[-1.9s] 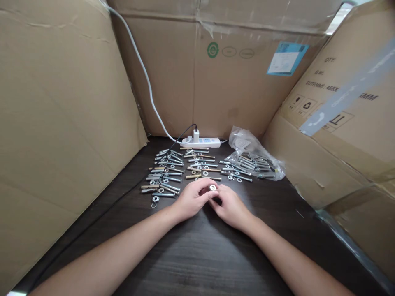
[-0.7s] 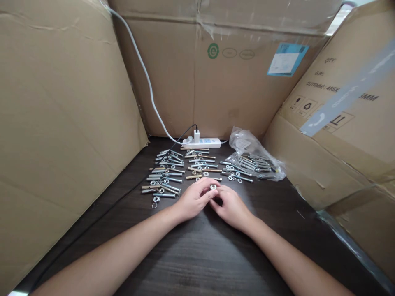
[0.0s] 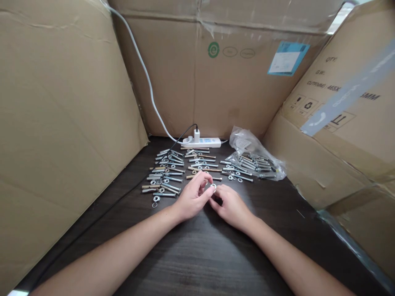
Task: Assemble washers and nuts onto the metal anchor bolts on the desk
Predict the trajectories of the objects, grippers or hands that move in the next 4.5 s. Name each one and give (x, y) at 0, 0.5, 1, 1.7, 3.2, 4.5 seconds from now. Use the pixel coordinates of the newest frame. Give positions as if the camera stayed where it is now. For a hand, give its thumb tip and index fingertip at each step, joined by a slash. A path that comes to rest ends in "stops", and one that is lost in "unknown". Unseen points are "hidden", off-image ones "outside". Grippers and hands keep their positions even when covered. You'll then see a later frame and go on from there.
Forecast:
right hand: (209, 198)/(210, 201) (212, 200)/(212, 202) (211, 196)/(213, 201) (217, 184)/(214, 188) (212, 189)/(213, 188) (215, 186)/(213, 194)

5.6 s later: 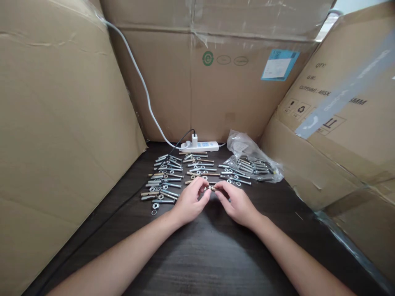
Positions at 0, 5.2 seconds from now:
left hand: (210, 191)/(210, 191) (212, 209)/(217, 209)

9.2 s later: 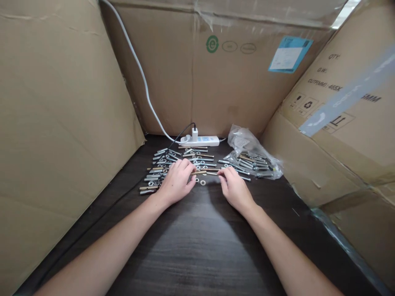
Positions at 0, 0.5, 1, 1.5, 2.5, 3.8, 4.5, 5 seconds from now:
gold anchor sleeve: (199, 173) (203, 177) (204, 181) (214, 179) (217, 178) stops
threaded metal anchor bolt: (213, 173) (213, 178) (207, 183) (210, 179) (212, 179) stops
left hand: (193, 176)/(195, 175) (198, 180)/(200, 180) (201, 185)/(204, 183) (195, 182)/(199, 178) (199, 190)/(203, 189) (202, 201)/(204, 201) (200, 200)/(206, 199) (199, 190)/(205, 191)
right hand: (221, 178)/(217, 177) (217, 181)/(213, 180) (210, 188)/(203, 184) (216, 183)/(210, 180) (219, 184)/(213, 182) stops

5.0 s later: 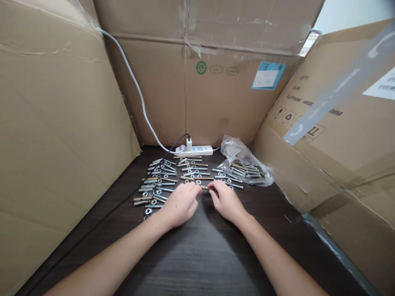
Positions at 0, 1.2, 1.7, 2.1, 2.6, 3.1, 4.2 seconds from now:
gold anchor sleeve: (209, 188) (205, 190) (213, 199) (213, 198) (214, 195) stops
threaded metal anchor bolt: (207, 188) (204, 190) (210, 199) (211, 198) (211, 195) stops
flat metal washer: hidden (197, 187) (203, 198) (203, 198) (205, 193) stops
metal hex nut: (191, 189) (191, 189) (191, 189) (190, 190) (190, 192) (201, 191) (201, 192)
left hand: (193, 199)/(199, 200) (195, 189)/(197, 191) (201, 203)/(201, 203) (198, 200)/(196, 198) (191, 193)/(191, 192) (198, 197)/(201, 192) (200, 198)/(202, 194)
right hand: (212, 192)/(207, 190) (208, 195)/(200, 189) (205, 201)/(201, 201) (205, 200)/(202, 199) (206, 196)/(203, 194) (207, 195)/(203, 191) (206, 199)/(203, 194)

